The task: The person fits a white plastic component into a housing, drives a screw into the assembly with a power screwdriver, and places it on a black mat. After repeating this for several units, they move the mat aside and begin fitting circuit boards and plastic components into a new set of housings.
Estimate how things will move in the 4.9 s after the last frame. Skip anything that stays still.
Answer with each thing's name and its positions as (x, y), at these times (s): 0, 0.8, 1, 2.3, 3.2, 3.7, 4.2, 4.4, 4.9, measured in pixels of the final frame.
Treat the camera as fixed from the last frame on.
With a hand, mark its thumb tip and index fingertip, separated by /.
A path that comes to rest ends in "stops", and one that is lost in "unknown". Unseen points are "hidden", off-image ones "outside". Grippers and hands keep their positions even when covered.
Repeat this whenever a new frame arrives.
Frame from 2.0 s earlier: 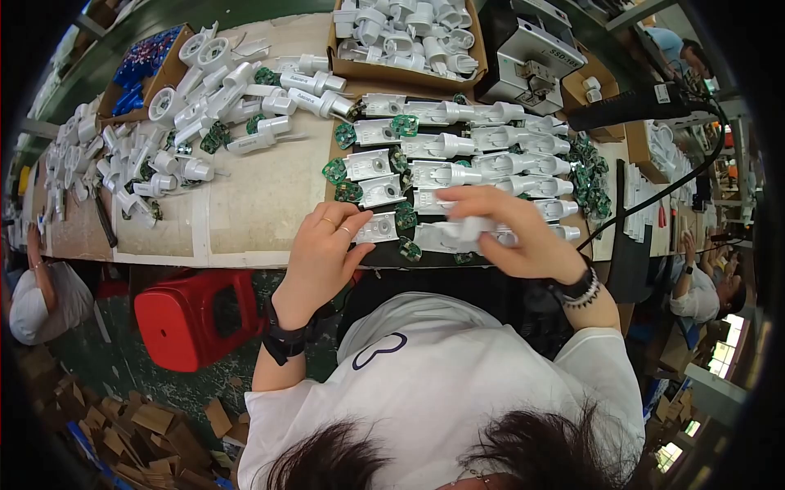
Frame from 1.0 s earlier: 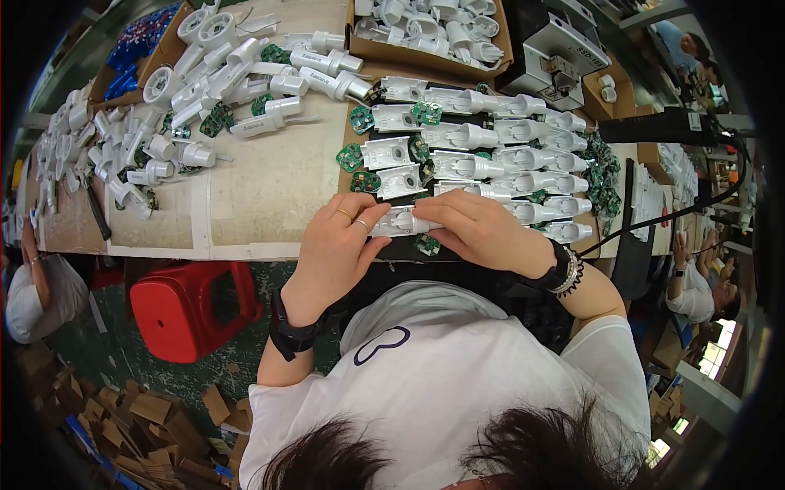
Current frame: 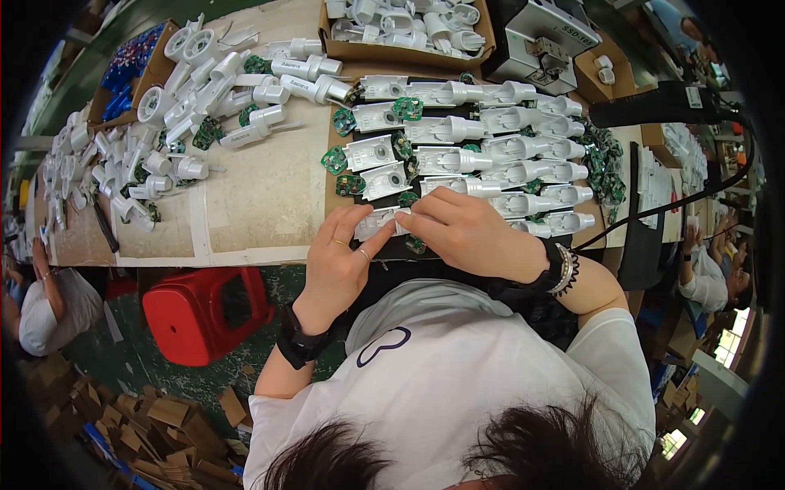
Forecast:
black power screwdriver: (648, 104) (648, 104) (648, 104) (648, 104) (651, 55) (668, 98) (496, 224) (460, 220) (439, 209)
white plastic cap component: (400, 220) (396, 231) (392, 244) (413, 227) (384, 213) (390, 216) (392, 211) hidden hidden
white housing with circuit board: (377, 224) (369, 232) (361, 241) (378, 233) (360, 219) (362, 224) (371, 219) stops
left hand: (361, 250)/(391, 223) (354, 252)/(383, 236) (348, 257)/(376, 249) (366, 253)/(393, 234) (357, 237)/(370, 222) (356, 239)/(372, 222) (357, 242)/(382, 217) stops
right hand: (426, 234)/(406, 220) (423, 246)/(410, 229) (418, 266)/(406, 237) (417, 253)/(405, 205) (634, 23)/(634, 16) (653, 65)/(655, 49) (390, 267)/(400, 184) (368, 261)/(373, 186) (355, 239)/(362, 175)

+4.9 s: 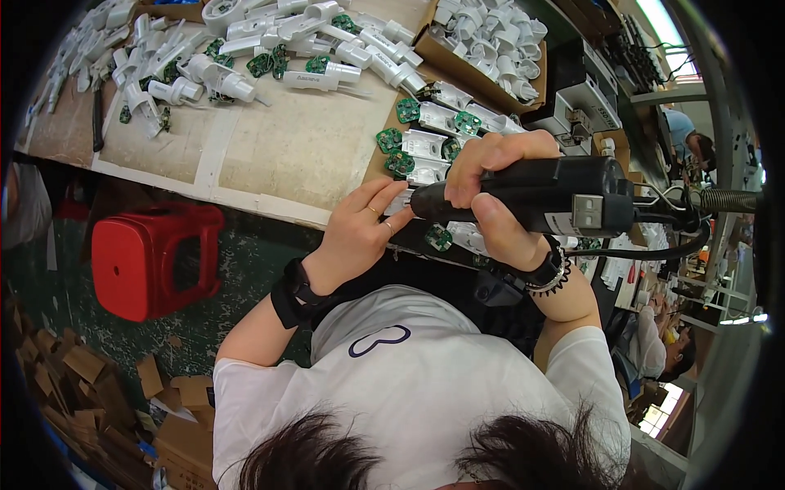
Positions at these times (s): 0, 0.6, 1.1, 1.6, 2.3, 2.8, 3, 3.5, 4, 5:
black power screwdriver: (534, 198) (524, 181) (660, 194) (677, 173) (653, 172) (661, 174) (664, 170) (665, 185) (667, 249) (666, 267)
white plastic cap component: hidden hidden (289, 125) (276, 109) stops
white housing with circuit board: (396, 203) (392, 202) (264, 136) (256, 109) stops
white housing with circuit board: (466, 235) (466, 235) (466, 235) (466, 235) (463, 237) (460, 236) (458, 235) (458, 237) (475, 234) (490, 242)
left hand: (386, 224)/(409, 211) (388, 220)/(405, 209) (254, 153)/(256, 134) (379, 198)/(397, 176) (442, 268)/(462, 251) (441, 250)/(467, 240) (445, 250)/(465, 241) (445, 250)/(466, 242) (474, 250)/(489, 233) (487, 256)/(502, 246)
right hand: (469, 198)/(493, 151) (470, 191)/(488, 148) (689, 189)/(695, 169) (677, 151)/(689, 140) (657, 162)/(660, 145) (663, 158)/(673, 143) (658, 152)/(669, 139) (665, 168)/(677, 151) (650, 263)/(669, 216) (644, 293)/(667, 246)

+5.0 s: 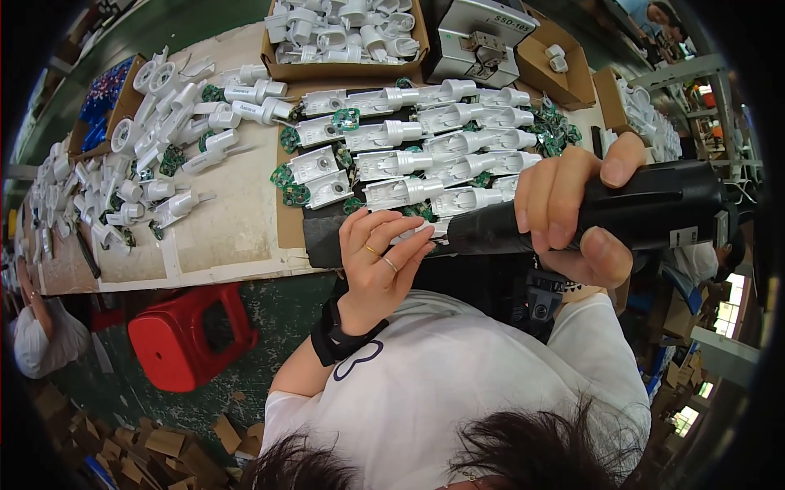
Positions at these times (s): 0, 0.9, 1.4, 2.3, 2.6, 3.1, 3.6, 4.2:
black power screwdriver: (601, 211) (602, 226) (603, 235) (511, 229) (486, 222) (475, 218) (506, 180) (600, 37)
white housing with circuit board: (413, 232) (418, 231) (422, 232) (390, 229) (388, 229) (386, 229) (396, 231) (217, 230)
left hand: (423, 245)/(428, 231) (424, 243)/(429, 232) (430, 247)/(434, 229) (403, 252)/(407, 235) (400, 249)/(405, 239) (401, 249)/(405, 241) (397, 249)/(401, 242) (228, 251)/(221, 245)

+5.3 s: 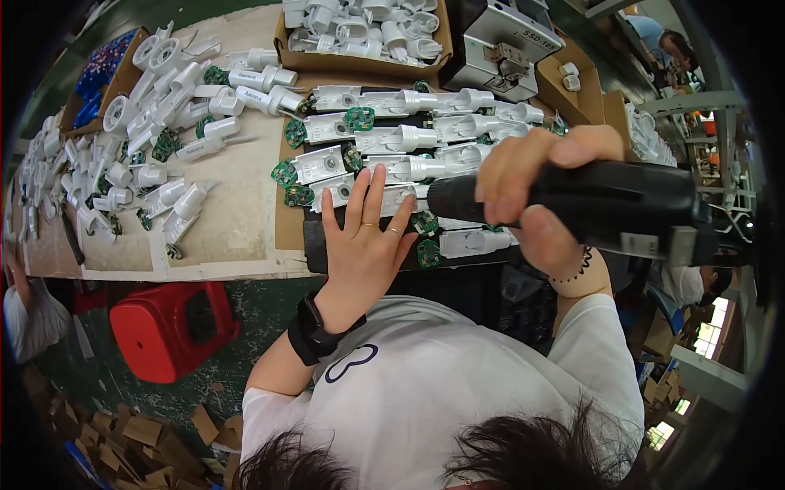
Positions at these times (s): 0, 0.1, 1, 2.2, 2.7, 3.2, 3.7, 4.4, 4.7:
black power screwdriver: (577, 206) (550, 195) (509, 189) (595, 43) (620, 133) (536, 128) (498, 128) (489, 127) (488, 125)
white housing with circuit board: (395, 200) (394, 199) (385, 199) (372, 231) (212, 208) (201, 213) stops
left hand: (406, 234)/(410, 202) (406, 232)/(409, 205) (403, 226)/(401, 212) (342, 245)/(340, 243) (221, 225)/(213, 214) (402, 218)/(400, 176) (406, 214)/(401, 178) stops
right hand: (532, 217)/(564, 137) (483, 212)/(518, 140) (432, 201)/(449, 154) (581, 26)/(591, 17) (617, 112)/(630, 70) (450, 128)/(477, 69) (421, 138)/(444, 87) (412, 141)/(439, 93) (412, 142)/(434, 97)

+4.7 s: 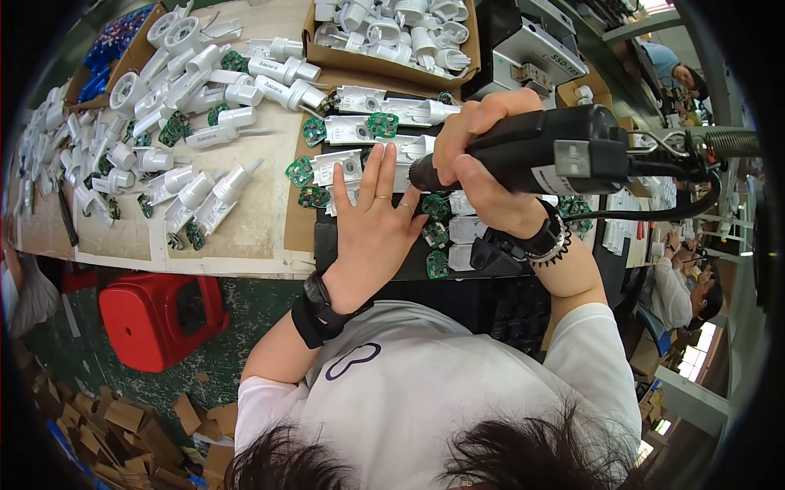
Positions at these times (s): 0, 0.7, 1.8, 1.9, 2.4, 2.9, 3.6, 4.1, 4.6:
black power screwdriver: (521, 152) (520, 146) (640, 132) (639, 137) (584, 95) (573, 90) (534, 100) (514, 99) (506, 95)
white housing with circuit board: (401, 178) (400, 176) (224, 196) (203, 191) (199, 161) (223, 168) stops
white housing with circuit board: (407, 147) (407, 147) (407, 147) (407, 147) (407, 147) (399, 153) (396, 154) stops
left hand: (417, 218)/(415, 189) (413, 214)/(415, 185) (226, 222)/(222, 215) (199, 219)/(193, 212) (218, 169)/(206, 158) (421, 205)/(418, 184) (421, 211)/(422, 190) (420, 209)/(421, 192) (419, 202)/(422, 184)
right hand: (443, 158)/(474, 118) (452, 151)/(477, 110) (626, 106)/(639, 84) (628, 115)/(645, 85) (526, 86)/(539, 31) (512, 88)/(530, 33) (462, 106)/(488, 57) (443, 109)/(467, 64) (454, 103)/(471, 62)

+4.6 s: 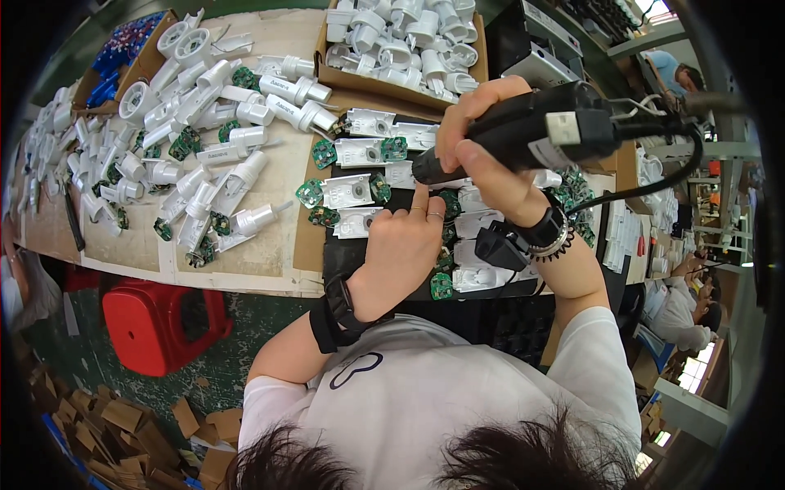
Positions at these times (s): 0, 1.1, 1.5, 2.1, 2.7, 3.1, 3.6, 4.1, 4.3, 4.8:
black power screwdriver: (515, 135) (652, 127) (626, 120) (604, 111) (520, 83) (516, 83) (614, 95) (623, 99) (627, 139) (627, 101)
white housing with circuit board: (400, 175) (159, 164) (165, 166) (175, 169) (175, 169) (175, 169) (175, 169) (175, 169) (175, 169) hidden
white housing with circuit board: (415, 135) (415, 135) (415, 135) (416, 138) (408, 138) (408, 139) (418, 137) (425, 139) (417, 129) (187, 145)
left hand: (425, 226)/(428, 208) (170, 190)/(161, 185) (234, 179)/(223, 168) (449, 205)/(433, 172) (454, 212)/(441, 173) (453, 211)/(441, 174) (424, 178)/(429, 155) (408, 157)/(414, 149) (386, 153)/(384, 148) (178, 157)/(169, 148)
right hand: (464, 141)/(483, 99) (641, 102)/(654, 91) (607, 96)/(617, 82) (554, 102)/(572, 57) (457, 81)/(477, 48) (447, 89)/(470, 56) (596, 70)/(607, 45) (609, 82)/(616, 71) (602, 112)/(612, 99) (615, 82)/(623, 72)

